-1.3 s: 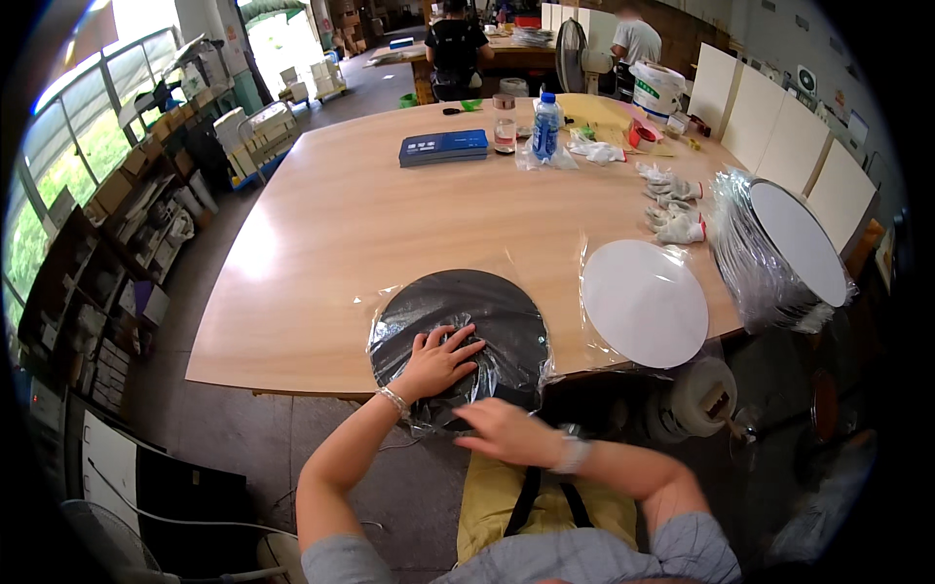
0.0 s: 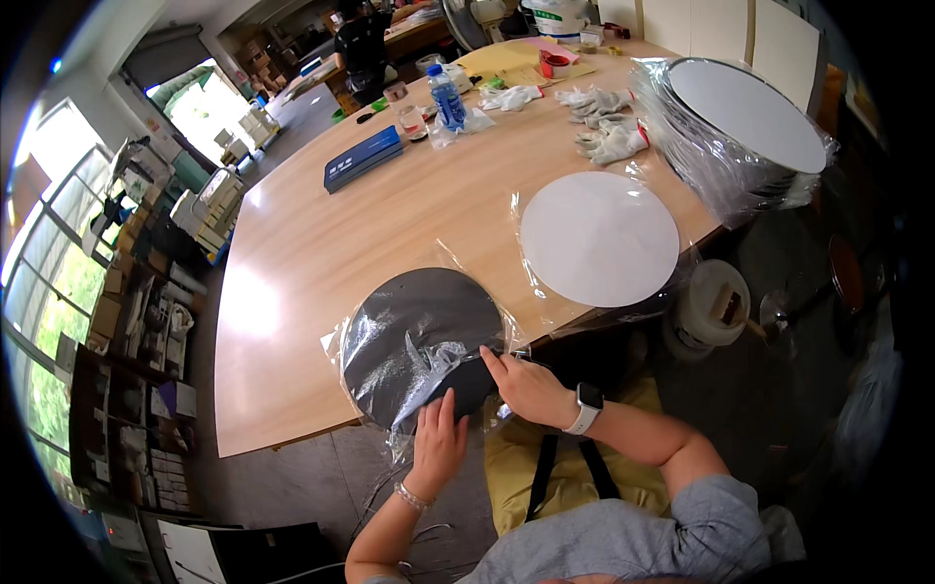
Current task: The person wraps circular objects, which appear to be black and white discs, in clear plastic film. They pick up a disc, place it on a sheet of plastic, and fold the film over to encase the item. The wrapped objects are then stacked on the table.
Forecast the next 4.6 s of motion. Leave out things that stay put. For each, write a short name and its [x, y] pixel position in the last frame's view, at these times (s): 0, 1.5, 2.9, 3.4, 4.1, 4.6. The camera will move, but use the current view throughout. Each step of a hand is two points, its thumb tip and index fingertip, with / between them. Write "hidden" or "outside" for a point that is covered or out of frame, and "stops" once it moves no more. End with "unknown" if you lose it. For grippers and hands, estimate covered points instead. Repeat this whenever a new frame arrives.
right hand: [506, 380]/[486, 345] [512, 415]/[510, 416] [514, 420]/[513, 420] unknown

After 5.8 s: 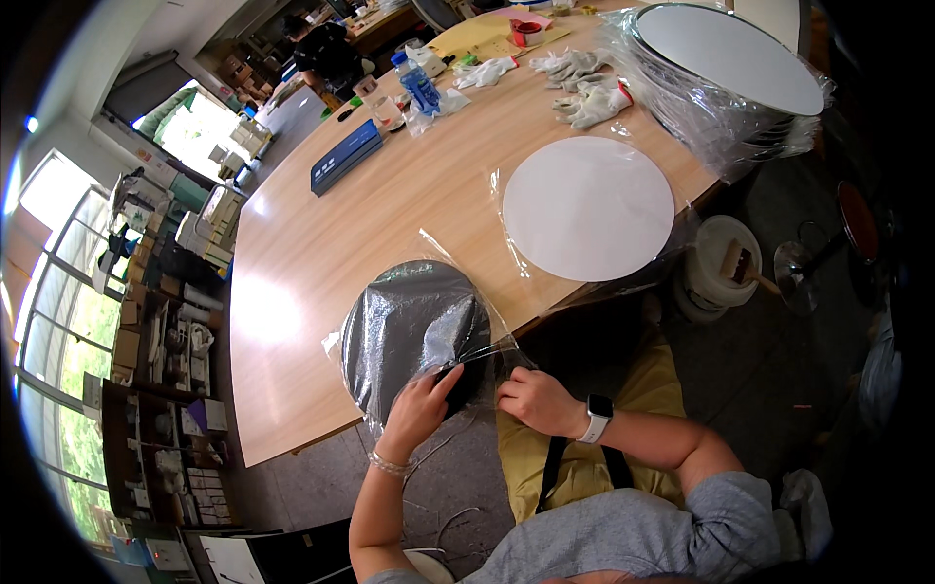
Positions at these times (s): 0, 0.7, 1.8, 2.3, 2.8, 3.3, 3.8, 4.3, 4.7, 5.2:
clear plastic bag with black disc: [416, 339] [417, 338] [404, 342] [386, 334] [367, 347] stops
black disc: [415, 339] [415, 338] [403, 344] [392, 364] [589, 351] [691, 341] [685, 331] [776, 338] [790, 336] [719, 347]
left hand: [445, 399]/[455, 377] [458, 404]/[449, 384] [452, 407]/[449, 397] [449, 388]/[441, 370] [433, 405]/[418, 389] [573, 282]/[565, 270] [579, 282]/[572, 272] [667, 278]/[657, 263] [669, 277]/[690, 248] [595, 292]/[596, 274]
right hand: [512, 408]/[511, 408] [512, 409]/[511, 409] [444, 363]/[448, 360] [450, 381]/[449, 363] [713, 368]/[695, 342] [777, 362]/[769, 339] [765, 372]/[760, 344] [839, 394]/[837, 361] [839, 400]/[838, 371] [794, 377]/[787, 347]

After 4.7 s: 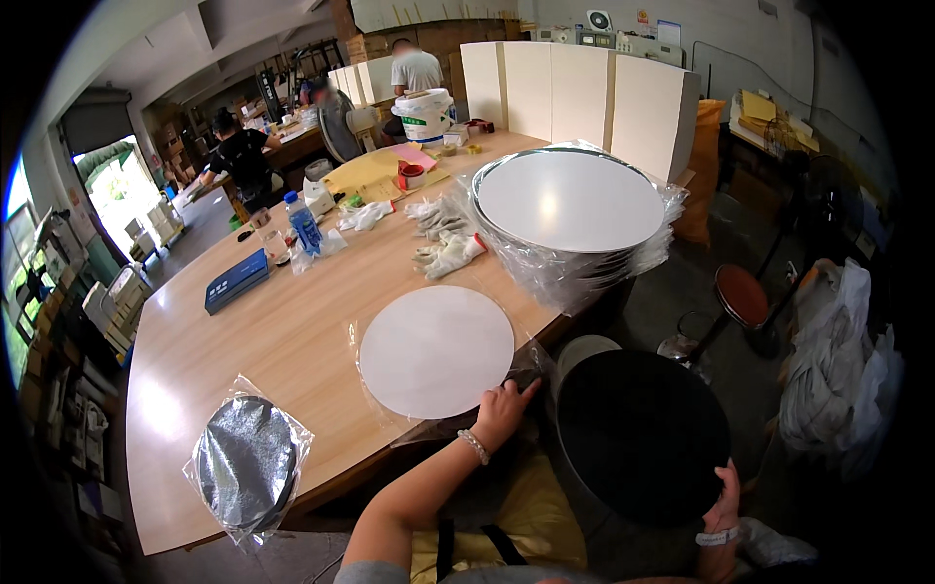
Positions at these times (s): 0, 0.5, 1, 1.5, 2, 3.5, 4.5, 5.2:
black disc: [643, 437] [564, 460] [530, 478] [518, 448] [501, 445] [429, 361] stops
clear plastic bag with white disc: [437, 353] [434, 354] [430, 355] [431, 355] [430, 356] [431, 376] [431, 366] [433, 362]
left hand: [516, 406]/[535, 378] [439, 425]/[438, 410] [427, 414]/[422, 409] [399, 442]/[383, 450] [441, 456]/[439, 443] [402, 484]/[397, 477] [403, 440]/[386, 421] [432, 473]/[421, 443]
right hand: [719, 470]/[712, 447] [655, 468]/[645, 445] [626, 481]/[616, 460] [587, 496]/[595, 480] [560, 502]/[567, 502] [548, 389]/[547, 383] [525, 358]/[530, 353] [661, 224]/[641, 240]

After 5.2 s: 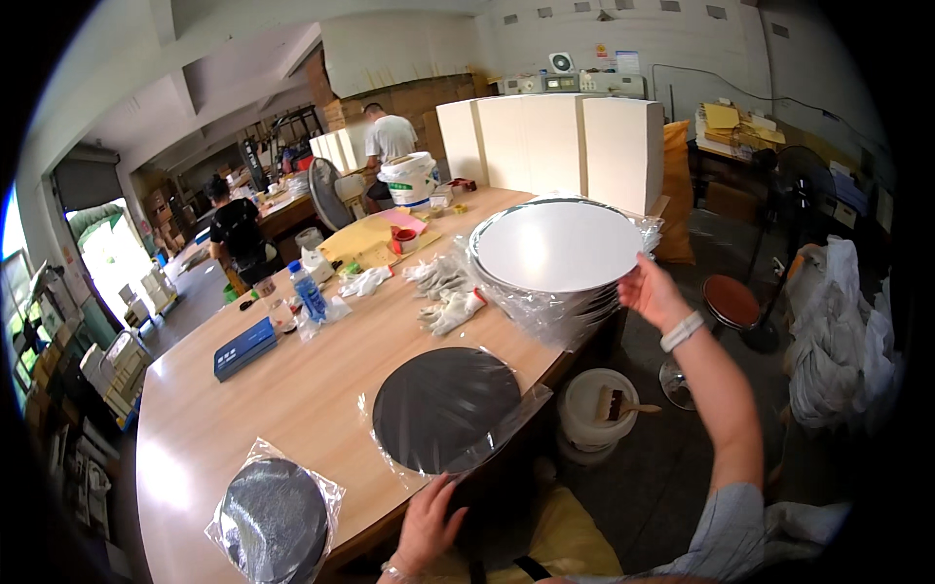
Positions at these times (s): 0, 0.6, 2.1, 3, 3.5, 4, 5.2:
clear plastic bag with black disc: [275, 518] [273, 524] [298, 566] [289, 566] [289, 567] [272, 554] [272, 534]
white disc: [558, 245] [525, 249] [267, 500] [269, 498] [266, 497] [276, 491] [381, 563]
left hand: [461, 512]/[446, 485] outside/[302, 582] outside outside outside [316, 574]/[306, 553] outside
right hand: [636, 253]/[621, 271] [614, 278]/[608, 265] [308, 509]/[307, 503] [307, 509]/[306, 502] [305, 507]/[304, 501] [327, 498]/[324, 494] [460, 563]/[454, 556]

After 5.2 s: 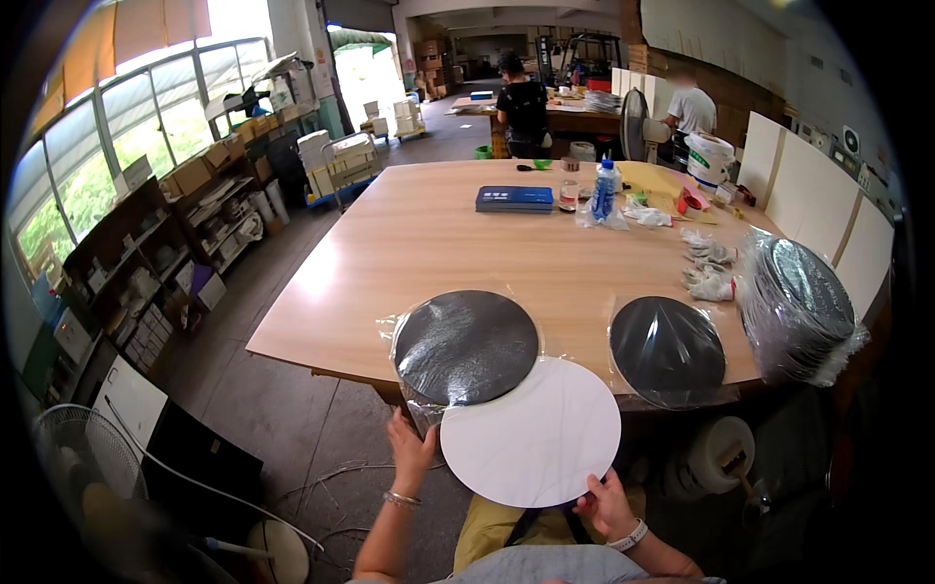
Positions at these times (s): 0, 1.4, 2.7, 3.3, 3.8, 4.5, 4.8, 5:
clear plastic bag with black disc: [465, 349] [460, 350] [464, 342] [467, 383] [670, 323] [667, 347] [662, 359] [650, 362]
left hand: [433, 424]/[416, 411] [448, 465]/[432, 446] [386, 396]/[373, 381] [383, 414]/[370, 391] [593, 338]/[586, 318] [609, 401]/[599, 375] [590, 391]/[584, 383] [574, 383]/[568, 373]
right hand: [591, 475]/[589, 466] [574, 390]/[566, 377] [542, 328]/[538, 328] [531, 406]/[544, 391] [709, 360]/[717, 341] [695, 360]/[707, 355] [691, 380]/[704, 386] [688, 380]/[695, 388]

